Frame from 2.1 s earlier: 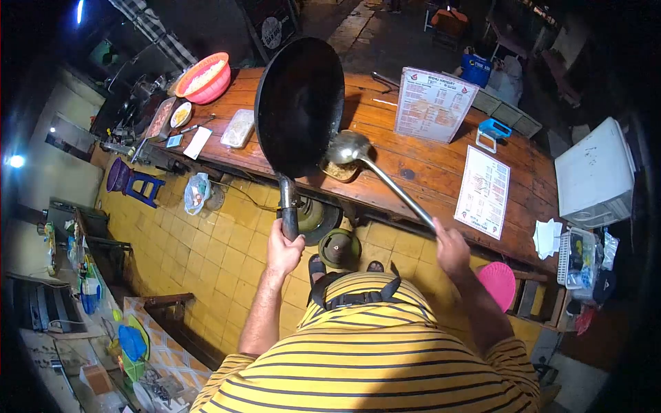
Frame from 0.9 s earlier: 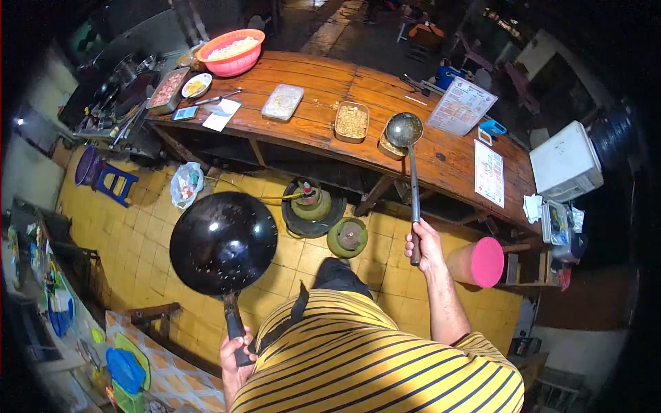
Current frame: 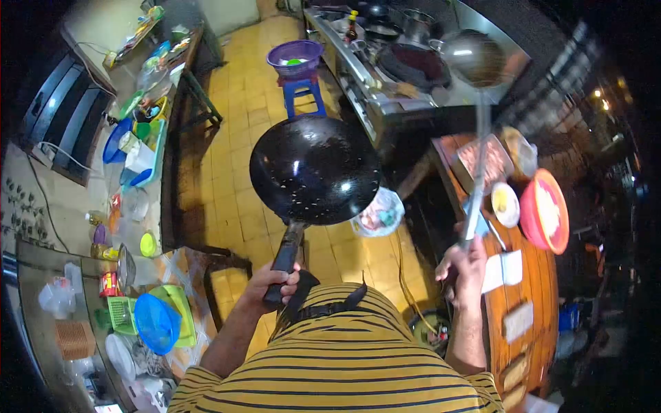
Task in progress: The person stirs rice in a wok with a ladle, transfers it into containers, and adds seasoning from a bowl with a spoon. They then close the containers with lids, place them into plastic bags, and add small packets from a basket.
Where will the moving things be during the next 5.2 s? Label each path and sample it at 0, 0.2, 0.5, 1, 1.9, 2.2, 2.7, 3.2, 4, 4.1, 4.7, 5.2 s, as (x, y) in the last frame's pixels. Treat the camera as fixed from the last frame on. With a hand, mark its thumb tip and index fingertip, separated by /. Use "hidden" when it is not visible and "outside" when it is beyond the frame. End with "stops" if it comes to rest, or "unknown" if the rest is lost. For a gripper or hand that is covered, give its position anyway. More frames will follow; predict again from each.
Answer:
black wok: (314, 172) (298, 109) (330, 37) (396, 22) (410, 37) hidden hidden hidden hidden hidden hidden hidden
long metal ladle: (482, 129) (342, 115) (353, 54) (413, 36) (401, 38) hidden hidden hidden hidden hidden hidden hidden
clear plastic sleeve of lids: hidden hidden hidden hidden hidden hidden (74, 370) (74, 370) (78, 367) (78, 365) (74, 366) (79, 356)
left hand: (283, 276)/(294, 267) (271, 196)/(283, 195) (289, 86)/(298, 92) (363, 41)/(369, 45) (340, 71)/(340, 74) (331, 116)/(328, 117) (359, 233)/(355, 229) (350, 392)/(351, 385) (304, 410)/(310, 404) outside/(308, 409) outside outside
right hand: (453, 252)/(458, 232) (379, 204)/(375, 192) (351, 104)/(351, 106) (395, 58)/(398, 60) (359, 82)/(352, 84) (261, 169)/(258, 164) (244, 198)/(252, 194) (124, 306)/(124, 308) (75, 367)/(74, 365) (76, 366)/(74, 365) (60, 363)/(62, 372) (69, 360)/(66, 359)

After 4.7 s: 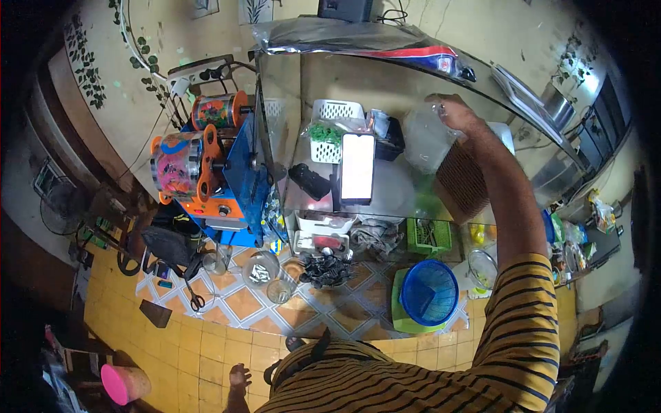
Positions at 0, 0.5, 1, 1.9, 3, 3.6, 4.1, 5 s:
left hand: (241, 364)/(243, 364) (256, 376)/(258, 376) (290, 389)/(292, 389) outside outside outside outside unknown
right hand: (442, 113)/(428, 101) (436, 129)/(434, 121) (463, 81)/(466, 84) outside outside unknown

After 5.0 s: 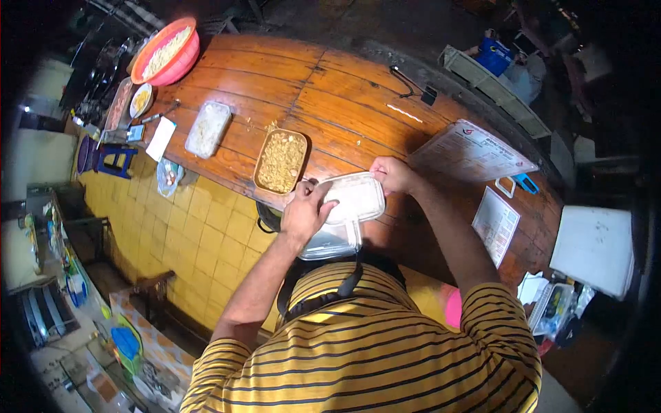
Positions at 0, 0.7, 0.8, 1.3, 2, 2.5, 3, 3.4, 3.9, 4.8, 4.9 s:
clear plastic lid: (333, 239) (338, 245) (339, 244) (342, 246) (353, 246) stops
left hand: (334, 205)/(326, 185) (327, 218)/(318, 204) (319, 218)/(317, 212) (324, 220)/(318, 219) (369, 222)/(383, 206) (368, 223)/(382, 209) (373, 224)/(386, 203) (372, 225)/(384, 202) (371, 224)/(383, 205) stops
right hand: (372, 175)/(369, 176) (379, 199)/(379, 180) (379, 201)/(381, 192) (380, 207)/(378, 204) (384, 207)/(380, 208) (382, 211)/(379, 210) (383, 216)/(381, 215) (379, 216)/(378, 217) (383, 210)/(380, 210) stops

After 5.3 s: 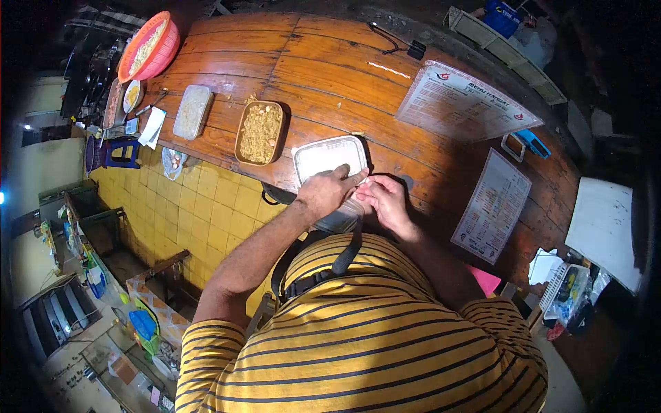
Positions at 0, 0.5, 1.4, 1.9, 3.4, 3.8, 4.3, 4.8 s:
brown takeaway container of fried rice: (329, 160) (329, 160) (327, 158) (325, 158) (276, 173) stops
clear plastic lid: (329, 159) (329, 159) (327, 157) (326, 157) (276, 172) stops
clear plastic lid: (338, 216) (338, 215) (344, 216) (341, 216) (255, 133) (257, 135) (263, 133) (257, 130)
left hand: (352, 192)/(366, 172) (353, 193)/(367, 172) (354, 186)/(365, 164) (354, 187)/(365, 164) (235, 151)/(232, 145) (239, 158)/(237, 154) (242, 155)/(242, 153) (248, 158)/(245, 134)
right hand: (368, 184)/(365, 180) (367, 181)/(363, 179) (364, 178)/(360, 178) (364, 176)/(362, 175) (248, 102)/(250, 98) (247, 105)/(246, 100) (255, 101)/(260, 103) (280, 103)/(284, 105)

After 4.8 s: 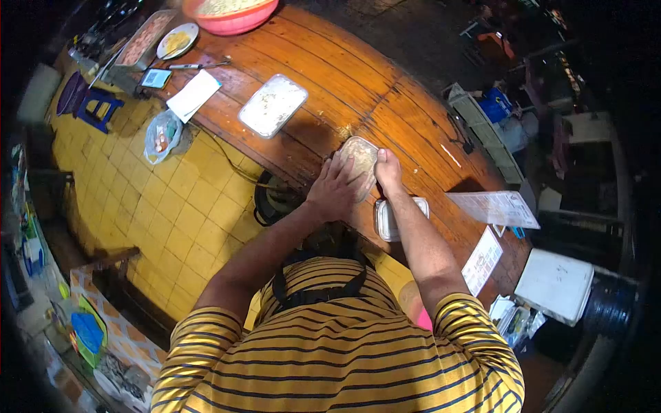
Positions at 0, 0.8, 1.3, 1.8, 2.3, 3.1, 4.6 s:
brown takeaway container of fried rice: (396, 220) (413, 220) (406, 220) (385, 202) (422, 233) (402, 218) (402, 218)
clear plastic lid: (396, 219) (414, 220) (408, 219) (386, 203) (424, 233) (404, 218) (404, 218)
translucent plastic carrier bag: hidden hidden hidden hidden hidden (527, 367) (403, 329)
left hand: (354, 195)/(363, 171) (380, 203)/(393, 176) (428, 240)/(433, 213) (426, 231)/(432, 211) (468, 275)/(477, 253) (526, 351)/(524, 350) (367, 347)/(377, 336)
right hand: (381, 151)/(378, 153) (386, 223)/(404, 205) (447, 306)/(447, 298) (431, 348)/(425, 349) (505, 341)/(506, 341) (536, 372)/(535, 370) (430, 307)/(430, 302)

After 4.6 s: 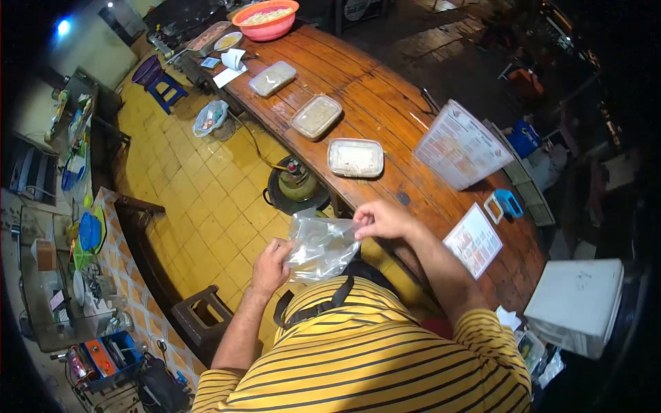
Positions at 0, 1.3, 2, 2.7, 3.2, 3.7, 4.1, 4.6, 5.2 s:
brown takeaway container of fried rice: (355, 158) (325, 182) (414, 279) (463, 274) (473, 280) (466, 274) stops
clear plastic lid: (355, 157) (326, 180) (419, 283) (465, 274) (474, 281) (467, 274) stops
translucent plastic carrier bag: (322, 246) (311, 178) (422, 290) (473, 286) (492, 291) (498, 299) stops
left hand: (280, 258)/(289, 239) (290, 220)/(299, 213) (413, 270)/(424, 265) (471, 296)/(465, 298) (487, 298)/(486, 298) (507, 296)/(504, 293) (502, 298)/(507, 294) (508, 286)/(514, 279) (505, 295)/(516, 284)
right hand: (360, 227)/(361, 221) (340, 185)/(330, 177) (431, 310)/(438, 292) (490, 298)/(486, 295) (521, 305)/(522, 298) (531, 374)/(534, 372) (516, 369)/(524, 367) (519, 375)/(520, 379) (521, 374)/(521, 374)

